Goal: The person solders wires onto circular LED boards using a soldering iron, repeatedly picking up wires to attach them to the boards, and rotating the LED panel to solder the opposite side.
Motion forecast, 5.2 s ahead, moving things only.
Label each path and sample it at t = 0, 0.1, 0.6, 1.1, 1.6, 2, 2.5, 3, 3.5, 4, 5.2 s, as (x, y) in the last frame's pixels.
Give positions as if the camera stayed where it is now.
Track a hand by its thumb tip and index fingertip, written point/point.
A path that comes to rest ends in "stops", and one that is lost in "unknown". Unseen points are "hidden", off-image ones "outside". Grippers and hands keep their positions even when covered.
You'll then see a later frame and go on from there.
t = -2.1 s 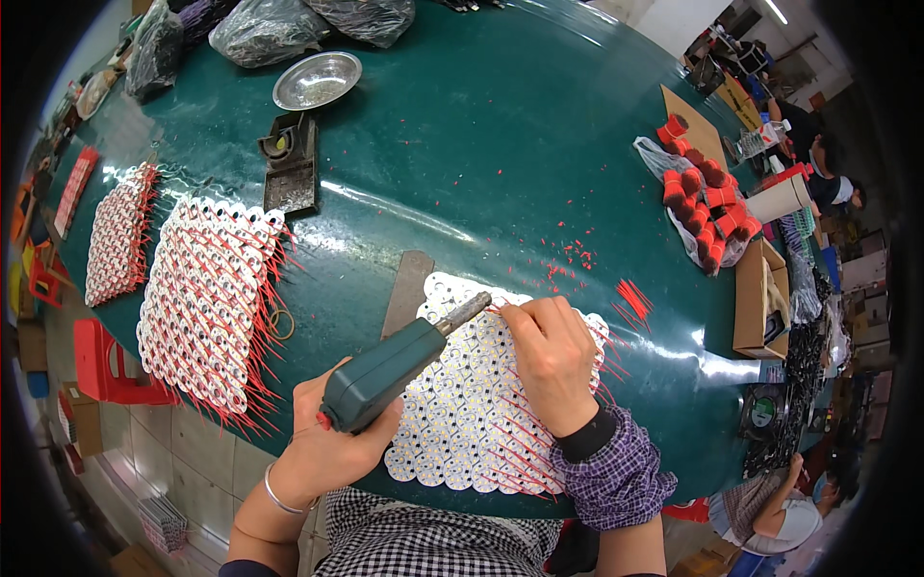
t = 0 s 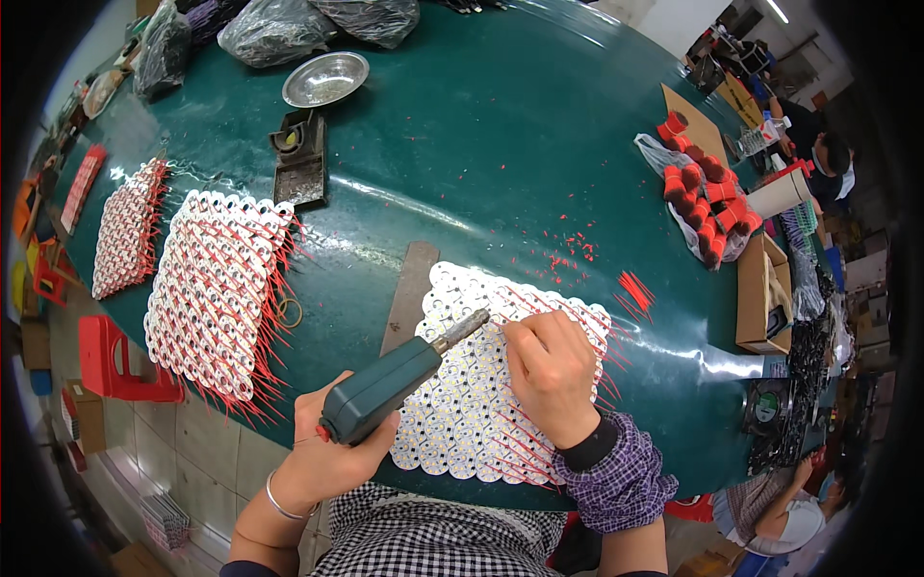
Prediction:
green soldering gun: (390, 382) (390, 384) (371, 386) (344, 370) (366, 374) (366, 372) (361, 373) (330, 377) (364, 391) (386, 403) (373, 410)
bunch of short red wires: hidden hidden hidden hidden (627, 285) (626, 281) (651, 304) (629, 298) (501, 351) (499, 353) (488, 357)
left hand: (395, 418)/(391, 401) (395, 418)/(389, 404) (390, 424)/(380, 405) (362, 411)/(348, 372) (380, 423)/(383, 398) (388, 421)/(379, 400) (376, 424)/(377, 398) (352, 417)/(334, 377) (381, 431)/(371, 403) (391, 432)/(386, 418) (380, 441)/(375, 419)
right hand: (515, 341)/(511, 333) (516, 342)/(510, 332) (518, 343)/(513, 331) (643, 303)/(647, 283) (636, 304)/(635, 289) (640, 293)/(637, 285) (665, 310)/(662, 311) (642, 315)/(635, 309) (523, 368)/(515, 351) (517, 376)/(514, 354) (507, 376)/(500, 358)

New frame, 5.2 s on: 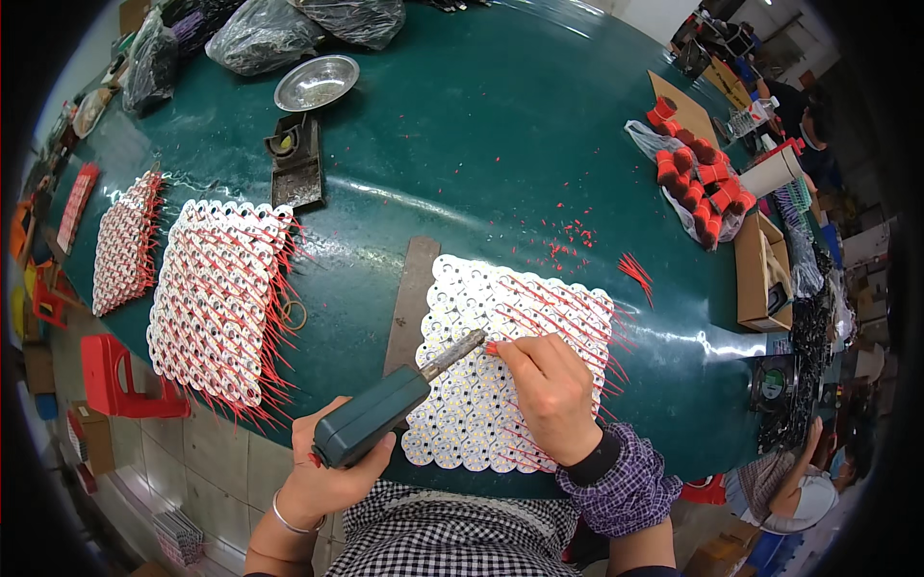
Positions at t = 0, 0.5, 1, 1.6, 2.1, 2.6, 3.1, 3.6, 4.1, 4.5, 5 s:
green soldering gun: (383, 407) (388, 408) (363, 418) (388, 429) (368, 435) (373, 436) (381, 437) (362, 444) (380, 438) (366, 441) (379, 453)
bunch of short red wires: (494, 348) (491, 348) (500, 364) (500, 368) (500, 368) (492, 375) (488, 372) (489, 375) (489, 372) (489, 372) (499, 392)
left hand: (392, 438)/(386, 416) (391, 435)/(386, 421) (383, 447)/(374, 423) (395, 456)/(389, 439) (384, 459)/(379, 442) (383, 463)/(377, 439) (385, 461)/(379, 449) (377, 468)/(372, 449) (387, 463)/(382, 449) (382, 466)/(376, 451) (389, 476)/(382, 455)
right hand: (514, 365)/(506, 348) (515, 364)/(503, 346) (519, 386)/(516, 363) (520, 390)/(515, 367) (521, 388)/(516, 365) (512, 397)/(504, 374) (511, 395)/(502, 372) (509, 395)/(503, 373) (510, 395)/(504, 373) (509, 394)/(503, 372) (517, 411)/(513, 392)

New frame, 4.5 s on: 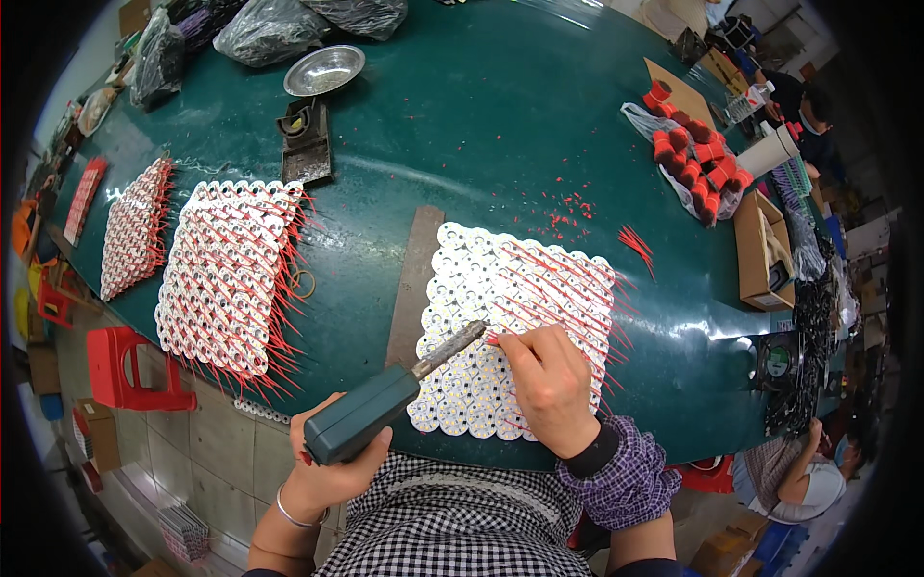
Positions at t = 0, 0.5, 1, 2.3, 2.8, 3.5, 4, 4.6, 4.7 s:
green soldering gun: (371, 408) (384, 420) (389, 422) (381, 429) (362, 437) (384, 446) (366, 451) stops
bunch of short red wires: (494, 339) (504, 359) (500, 357) (488, 365) (491, 367) (495, 384) (492, 384) (484, 390) (483, 390)
left hand: (387, 434)/(381, 417) (394, 445)/(387, 422) (394, 448)/(389, 435) (387, 452)/(381, 439) (378, 460)/(374, 443) (390, 468)/(385, 455) (383, 473)/(379, 455) stops
right hand: (514, 361)/(508, 338) (523, 379)/(518, 358) (521, 380)/(517, 358) (509, 388)/(501, 365) (514, 386)/(506, 365) (515, 405)/(508, 384) (514, 404)/(508, 384) (506, 409)/(498, 391) (507, 408)/(498, 392)

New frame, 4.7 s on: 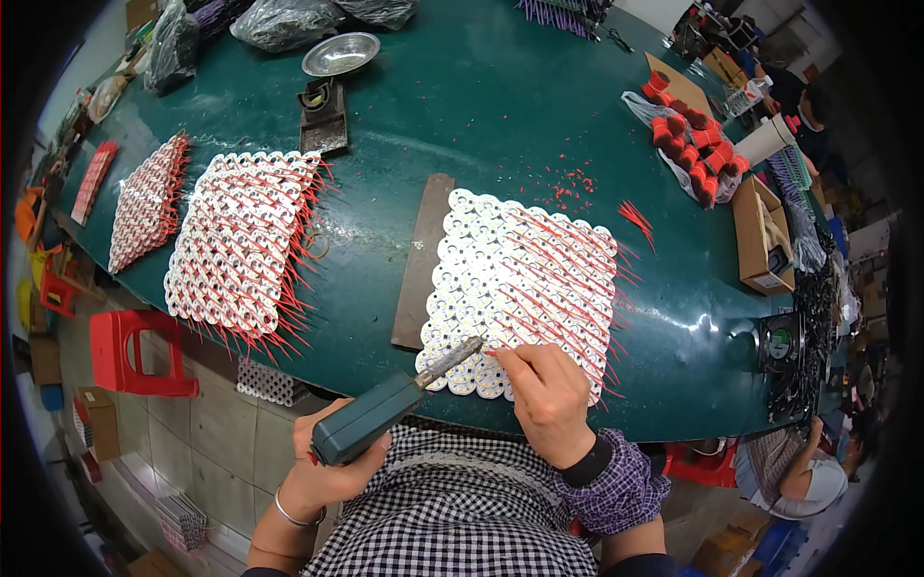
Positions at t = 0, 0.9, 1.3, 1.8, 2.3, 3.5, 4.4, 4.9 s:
green soldering gun: (377, 413) (363, 421) (370, 427) (384, 432) (386, 431) (363, 435) (361, 442) (377, 440)
bunch of short red wires: (491, 352) (491, 352) (503, 370) (498, 371) (498, 370) (507, 392) (495, 375) (494, 375)
left hand: (385, 438)/(382, 415) (380, 446)/(374, 420) (384, 453)/(379, 427) (392, 456)/(387, 436) (392, 454)/(387, 441) (380, 461)/(372, 439) (376, 469)/(371, 448) (385, 463)/(379, 445)
right hand: (514, 372)/(505, 353) (511, 374)/(504, 352) (521, 394)/(515, 370) (517, 395)/(511, 373) (517, 394)/(511, 373) (526, 407)/(518, 392) (504, 386)/(505, 378) (506, 385)/(507, 377)

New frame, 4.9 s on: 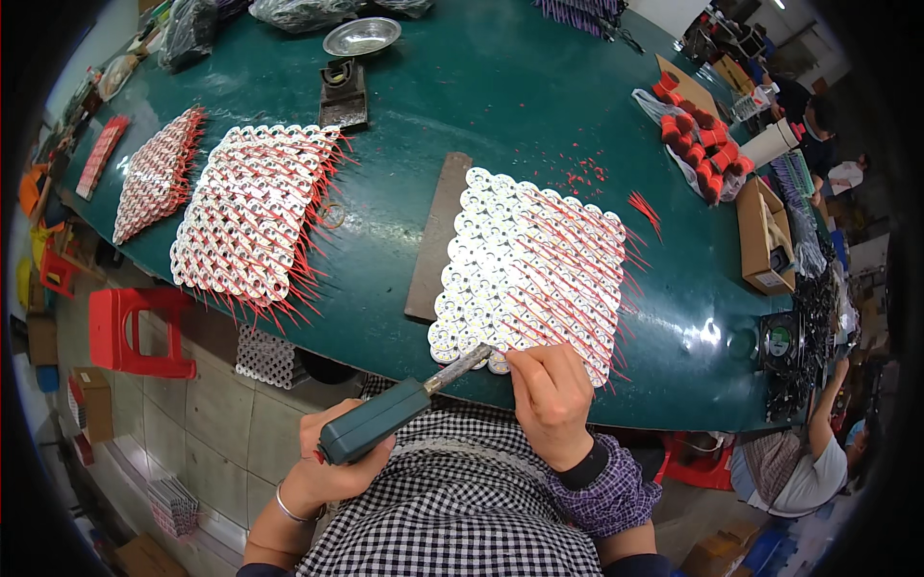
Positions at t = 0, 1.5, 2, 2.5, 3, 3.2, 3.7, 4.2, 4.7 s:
green soldering gun: (384, 415) (360, 419) (335, 406) (327, 363) (318, 342) (317, 349) (318, 343) (322, 336) (314, 329)
bunch of short red wires: (504, 352) (472, 348) hidden hidden hidden hidden hidden hidden hidden
bunch of short red wires: (645, 209) (645, 209) (645, 209) (636, 207) (623, 198) (633, 203) (635, 205) hidden hidden
left hand: (391, 439)/(386, 420) (371, 440)/(363, 424) (362, 439)/(351, 410) (353, 391)/(338, 360) (349, 369)/(336, 338) (344, 375)/(324, 342) (348, 372)/(339, 346) (359, 369)/(348, 337) (354, 365)/(342, 329)
right hand: (516, 363)/(517, 354) (487, 359)/(482, 351) (495, 357)/(489, 350) (645, 220)/(644, 208) (634, 206)/(635, 203) (640, 215)/(641, 211) (637, 213)/(636, 207) (659, 231)/(657, 232) (650, 236)/(646, 237)

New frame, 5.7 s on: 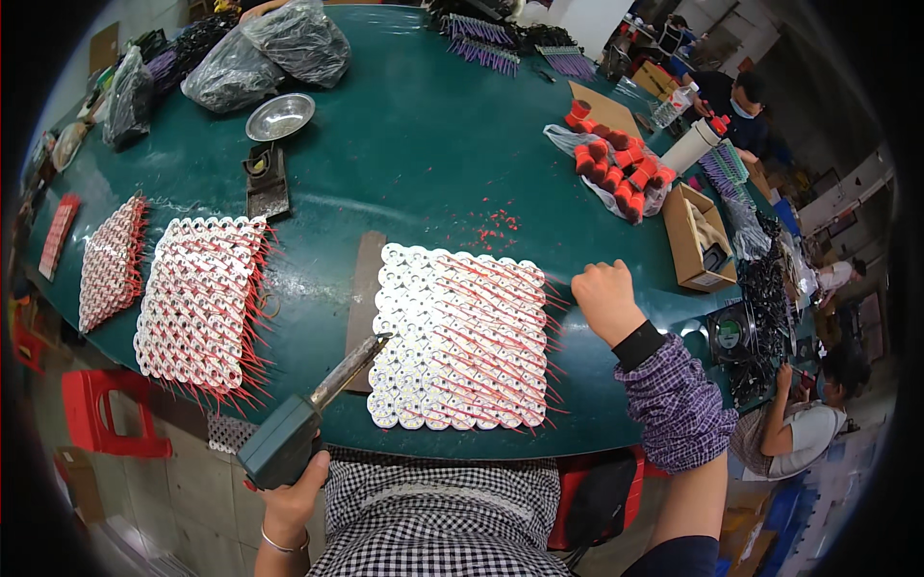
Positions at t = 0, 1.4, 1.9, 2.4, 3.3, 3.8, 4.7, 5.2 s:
green soldering gun: (289, 434) (270, 419) (271, 362) (261, 367) (310, 477) (328, 481) (317, 483) (329, 480)
left hand: (322, 458)/(297, 424) (302, 439)/(276, 402) (299, 407)/(291, 388) (288, 415)/(274, 391) (330, 499)/(316, 473) (343, 500)/(331, 478) stops
right hand: (587, 292)/(586, 297) (587, 328)/(588, 329) (577, 323)/(579, 325) (526, 332)/(525, 331) (443, 416)/(429, 398) (446, 421)/(432, 400) (442, 423)/(432, 402) (447, 418)/(432, 403)

